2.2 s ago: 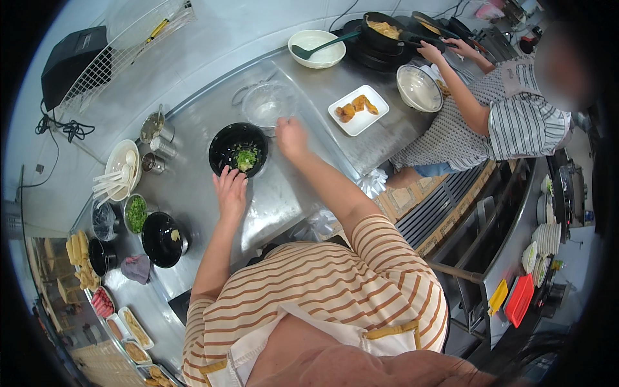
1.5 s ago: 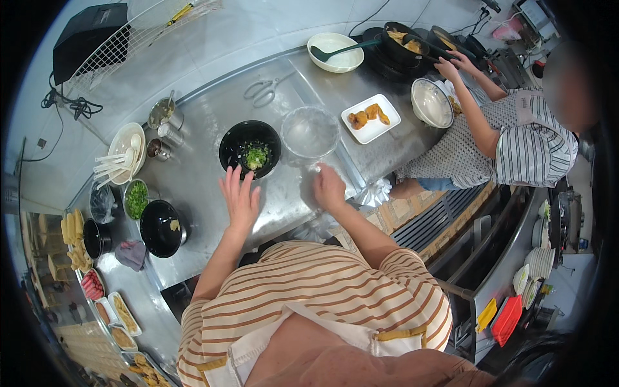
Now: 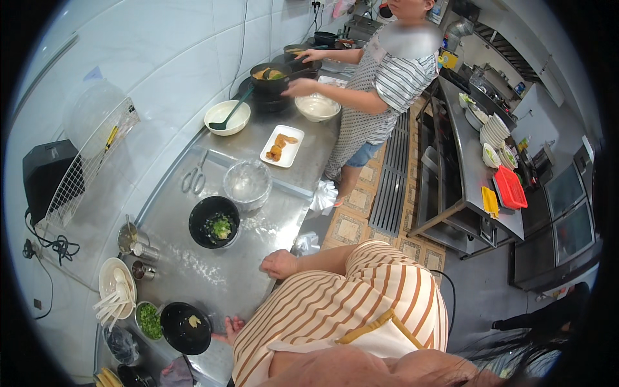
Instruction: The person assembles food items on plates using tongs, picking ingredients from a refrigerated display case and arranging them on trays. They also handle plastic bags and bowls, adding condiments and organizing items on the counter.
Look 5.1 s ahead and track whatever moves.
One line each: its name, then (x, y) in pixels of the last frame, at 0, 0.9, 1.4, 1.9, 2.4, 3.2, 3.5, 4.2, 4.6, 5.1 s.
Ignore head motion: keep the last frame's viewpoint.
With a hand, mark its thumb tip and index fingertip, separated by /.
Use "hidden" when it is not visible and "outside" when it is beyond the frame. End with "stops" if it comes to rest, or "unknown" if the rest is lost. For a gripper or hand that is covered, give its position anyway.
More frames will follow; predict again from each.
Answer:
black bowl with chopped scallions: (214, 223) (214, 223) (211, 230) (218, 297) (235, 291) (199, 280) (212, 245) (195, 253) (153, 216) (151, 216)
black bowl with minced garlic: (186, 328) (186, 328) (189, 313) (189, 185) (218, 157) stops
left hand: (225, 322)/(214, 335) (229, 330)/(214, 342) (218, 333)/(209, 331) (198, 208)/(191, 206) (222, 179)/(214, 171) (226, 283)/(216, 268) (236, 256)/(232, 238) (217, 259)/(212, 244) (166, 219)/(158, 208) (233, 205)/(218, 201)
right hand: (270, 272)/(267, 268) (274, 269)/(269, 264) (239, 247)/(236, 238) (243, 299)/(237, 294) (245, 294)/(234, 290) (257, 207)/(251, 202) (258, 206)/(251, 202) (253, 208)/(245, 202) (270, 247)/(258, 239) (271, 218)/(266, 212)

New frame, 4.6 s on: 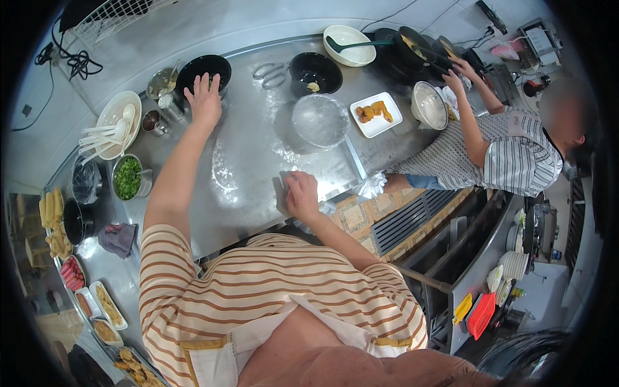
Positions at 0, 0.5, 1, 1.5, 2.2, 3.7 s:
black bowl with minced garlic: (315, 74) (315, 74) (318, 80) (313, 87) stops
bowl lined with clear plastic: (320, 121) (313, 123) (278, 121) (270, 115) stops
left hand: (214, 92)/(215, 76) (290, 128)/(278, 111) (254, 129)/(245, 118) (237, 308)/(247, 309) (291, 274)/(286, 271) (304, 253)/(319, 245)
right hand: (292, 193)/(288, 179) (315, 170)/(316, 161) (325, 105)/(327, 97) (331, 193)/(332, 184) (283, 302)/(284, 297) (335, 258)/(309, 249)

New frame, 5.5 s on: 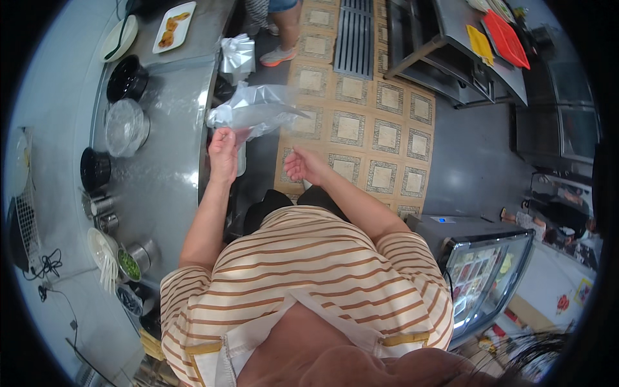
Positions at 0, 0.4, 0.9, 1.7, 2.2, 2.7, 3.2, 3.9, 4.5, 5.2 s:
clear plastic bag: (263, 109) (250, 123) (315, 154) (321, 129) (299, 156) (319, 138) (328, 125) (339, 123) (325, 103) (296, 131)
left hand: (235, 133)/(237, 132) (235, 131)/(233, 121) (319, 139)/(327, 101) (277, 111)/(274, 114) (280, 103)/(286, 94) (263, 115)/(268, 108) (313, 329)/(320, 324) (295, 113)/(291, 116) (267, 76)/(263, 80) (262, 130)/(260, 107)
right hand: (295, 145)/(287, 158) (266, 142)/(267, 135) (322, 137)/(321, 138) (345, 100)/(366, 75) (300, 123)/(303, 123) (345, 79)/(335, 78) (370, 66)/(356, 58) (306, 109)/(318, 109) (384, 133)/(384, 131) (310, 102)/(304, 93)

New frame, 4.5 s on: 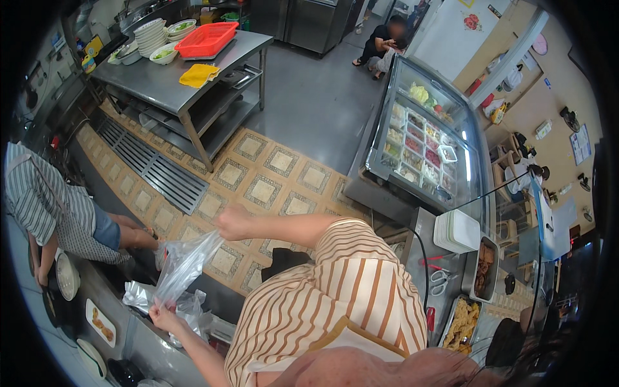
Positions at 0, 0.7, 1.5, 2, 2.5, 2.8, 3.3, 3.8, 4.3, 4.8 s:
clear plastic bag: (186, 268) (195, 304) outside outside outside outside outside outside outside outside
left hand: (157, 296)/(159, 300) (186, 326)/(170, 320) outside outside outside outside outside outside outside outside
right hand: (220, 231)/(220, 228) (180, 280)/(173, 282) outside outside outside outside outside outside outside outside

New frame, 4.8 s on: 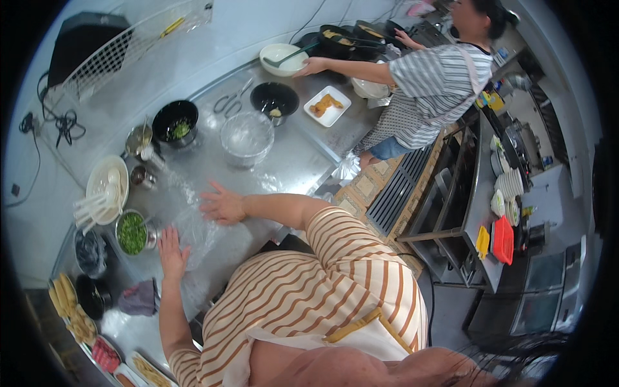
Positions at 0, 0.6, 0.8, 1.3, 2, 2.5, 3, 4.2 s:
clear plastic bag: (196, 230) (201, 228) (205, 226) (211, 229) (191, 233) stops
left hand: (187, 248)/(174, 228) (185, 244)/(175, 226) (193, 241)/(182, 225) (197, 235)/(187, 221) (199, 262)/(200, 261) (166, 271)/(170, 269) (151, 297)/(132, 295) unknown
right hand: (219, 223)/(206, 220) (234, 219)/(221, 213) (238, 217)/(225, 211) (246, 212)/(236, 207) (255, 230)/(245, 222) (255, 227)/(245, 218) stops

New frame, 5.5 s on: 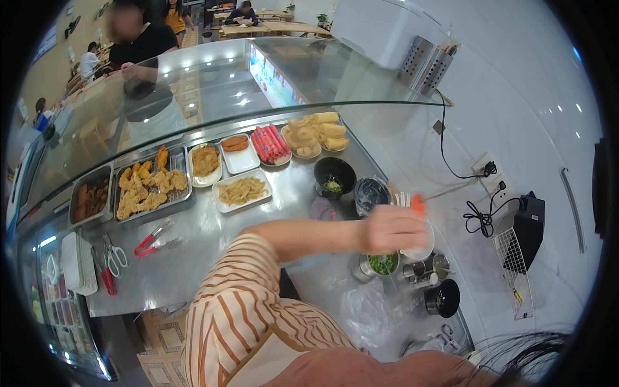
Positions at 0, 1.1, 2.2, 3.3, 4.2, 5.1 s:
orange and white utensil packet: (418, 221) (282, 233) (287, 239) stops
white rectangular plate: (73, 262) (73, 262) (73, 262) (78, 311) (74, 329) (79, 333)
sliding glass display case lid: (70, 324) (70, 324) (70, 324) (62, 306) (55, 298) (43, 302)
left hand: (416, 239)/(420, 235) (291, 256)/(290, 238) (146, 368)/(146, 368) (78, 292)/(72, 282) (69, 290)/(64, 279) (44, 295)/(41, 286)
right hand: (358, 348)/(365, 345) (348, 350)/(352, 343) (118, 311)/(120, 309) (100, 320)/(104, 325) (92, 341)/(93, 343) (96, 346)/(98, 347)

